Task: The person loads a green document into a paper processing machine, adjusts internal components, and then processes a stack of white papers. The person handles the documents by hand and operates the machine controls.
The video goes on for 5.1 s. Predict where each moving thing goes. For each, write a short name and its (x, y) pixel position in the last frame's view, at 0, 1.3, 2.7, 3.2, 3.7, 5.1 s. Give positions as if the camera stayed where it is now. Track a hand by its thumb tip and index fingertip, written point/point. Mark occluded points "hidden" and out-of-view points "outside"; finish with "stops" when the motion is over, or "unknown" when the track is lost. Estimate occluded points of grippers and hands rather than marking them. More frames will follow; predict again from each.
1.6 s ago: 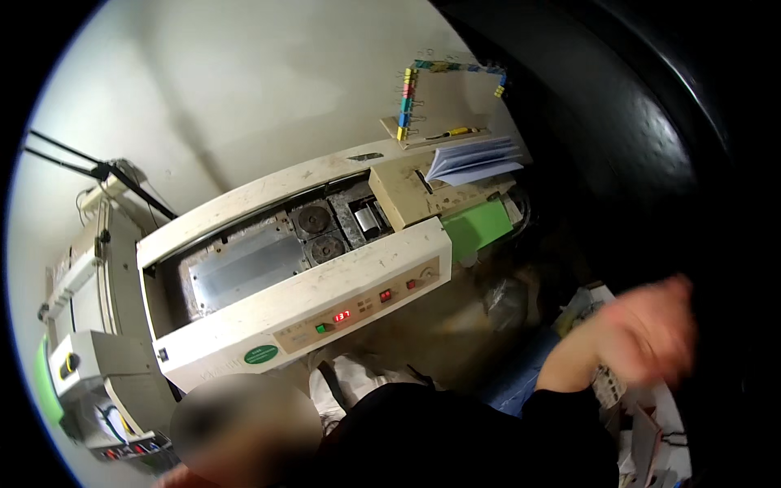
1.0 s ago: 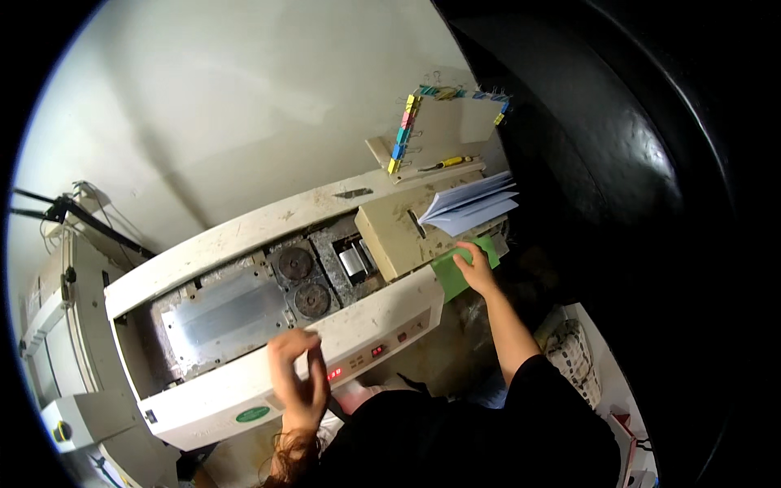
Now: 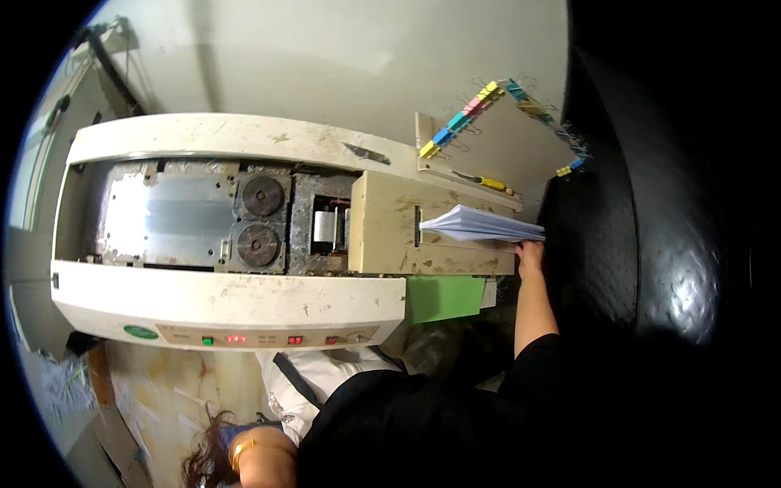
stack of white papers: (481, 224) (492, 240) (493, 238) (496, 239) (497, 237) (458, 224)
right hand: (524, 236)/(528, 228) (566, 238)/(547, 238) (559, 241)/(540, 239) (558, 242)/(541, 244) (557, 244)/(540, 246) (492, 232)/(480, 222)

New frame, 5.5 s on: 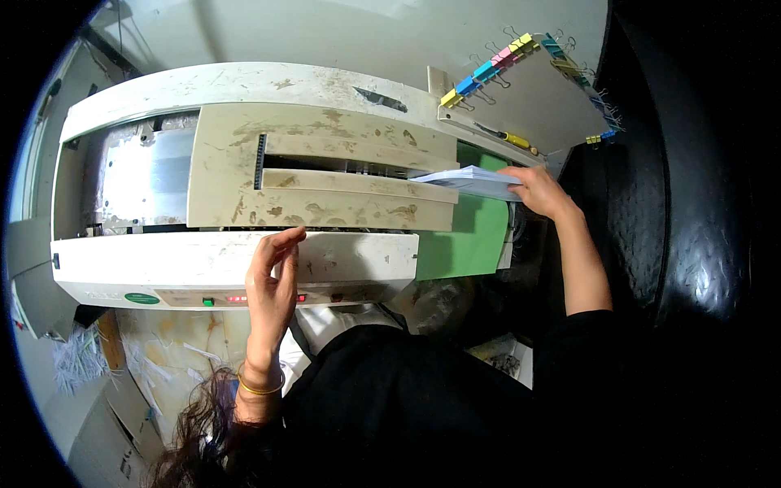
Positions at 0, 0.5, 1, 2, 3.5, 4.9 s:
stack of white papers: (473, 182) (518, 220) (559, 278) (355, 227) hidden hidden
green document cover: (470, 228) (482, 219) (500, 237) (364, 122) (86, 199) (123, 189)
left hand: (293, 249)/(299, 231) (350, 240)/(357, 217) (468, 192)/(471, 203) (159, 220)/(134, 183) (144, 219)/(137, 217) (89, 198)/(86, 198)
right hand: (511, 188)/(498, 174) (569, 233)/(557, 219) (614, 305)/(613, 283) (440, 136)/(429, 122) (128, 209)/(134, 189) (159, 224)/(184, 181)

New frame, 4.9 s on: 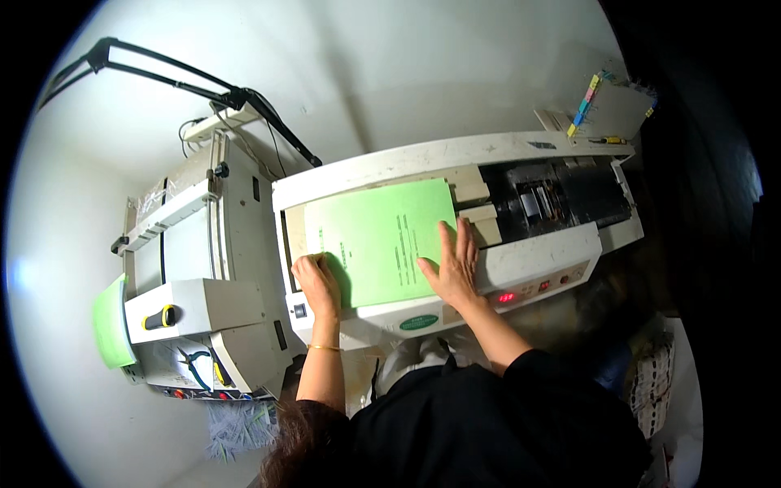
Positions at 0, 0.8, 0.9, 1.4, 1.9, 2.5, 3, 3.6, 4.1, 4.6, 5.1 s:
green document cover: (381, 242) (425, 261) (420, 267) (162, 306) (115, 331) (118, 341) stops
left hand: (321, 259)/(318, 259) (372, 289)/(360, 288) (369, 287)/(357, 284) (256, 395)/(256, 394) (201, 435)/(214, 433) (295, 418)/(295, 420) (389, 308)/(391, 302) (514, 228)/(517, 226) (520, 191)/(521, 189) (541, 205)/(538, 201) (547, 234)/(549, 226)
right hand: (423, 261)/(445, 224) (493, 230)/(485, 221) (493, 238)/(483, 227) (226, 237)/(221, 230) (127, 298)/(131, 294) (390, 368)/(388, 355) (515, 400)/(515, 396) (565, 336)/(562, 332) (581, 203)/(580, 199) (560, 192)/(560, 190) (559, 191)/(562, 190)

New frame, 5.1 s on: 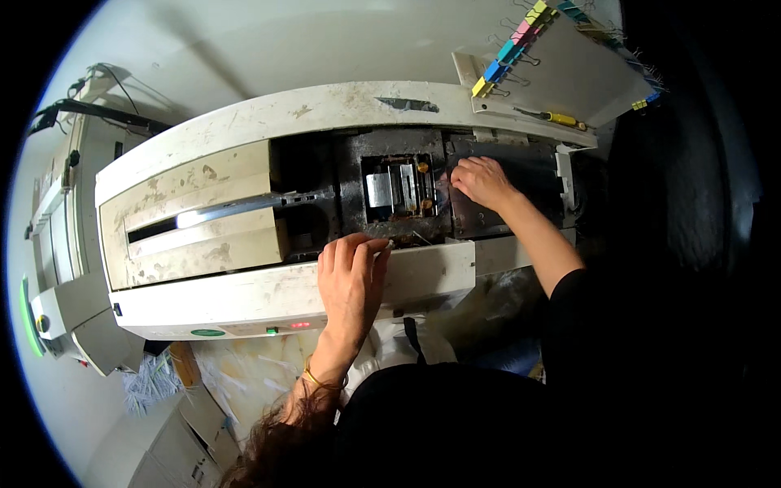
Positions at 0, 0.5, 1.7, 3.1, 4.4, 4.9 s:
flat metal blade: (408, 105) (408, 105) (408, 105) (408, 105) (468, 211) (463, 194)
left hand: (380, 253)/(379, 244) (377, 260)/(378, 244) (361, 264)/(359, 254) (361, 265)/(360, 252) (306, 290)/(297, 270) (306, 287)/(297, 266)
right hand: (456, 184)/(462, 183) (507, 142)/(512, 138) (414, 152)/(419, 155) (423, 165)/(427, 159) (469, 214)/(469, 211) (463, 194)/(462, 189)

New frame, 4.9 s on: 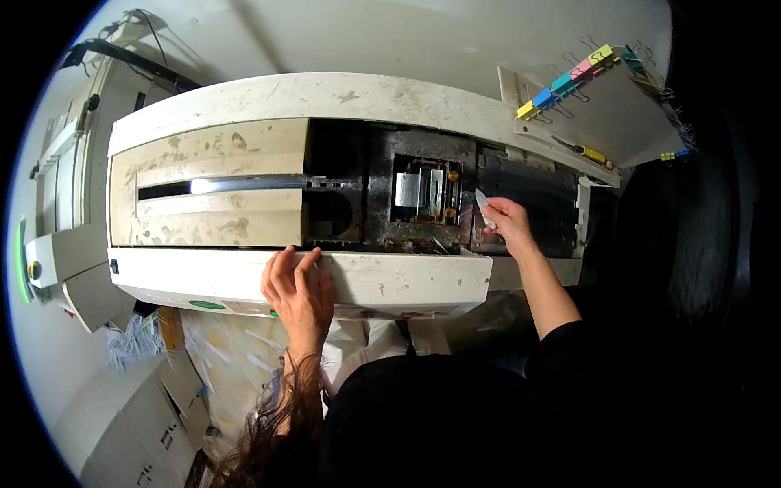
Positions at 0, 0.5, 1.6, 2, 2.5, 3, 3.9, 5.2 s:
flat metal blade: (484, 207) (475, 179) (473, 172) (477, 150) (481, 115) (473, 114) stops
left hand: (319, 274)/(314, 252) (316, 276)/(313, 251) (287, 274)/(272, 253) (169, 266)/(147, 258) (141, 256)/(121, 256) (131, 260)/(122, 269) (131, 275)/(117, 271) (149, 314)/(136, 319)
right hand: (485, 207)/(483, 202) (488, 184)/(479, 173) (481, 175)/(479, 167) (481, 191)/(476, 193) (502, 110)/(489, 110) (585, 146)/(577, 133) (473, 210)/(464, 196) (307, 188)/(328, 194)

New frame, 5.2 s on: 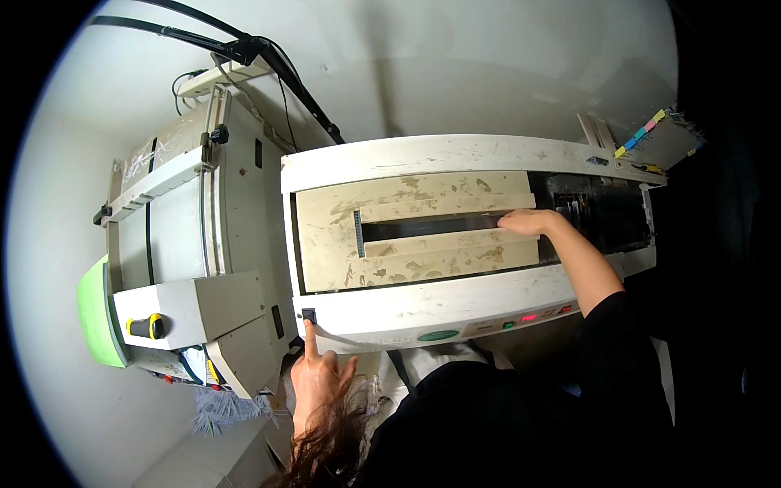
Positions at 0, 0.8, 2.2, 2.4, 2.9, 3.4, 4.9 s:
left hand: (349, 364)/(329, 373) (348, 362)/(328, 370) (345, 358)/(325, 363) (345, 358)/(325, 364) (344, 358)/(324, 364) (344, 358)/(325, 364) (416, 200)/(432, 197)
right hand: (499, 225)/(503, 230) (546, 239)/(545, 226) (566, 260)/(565, 256) stops

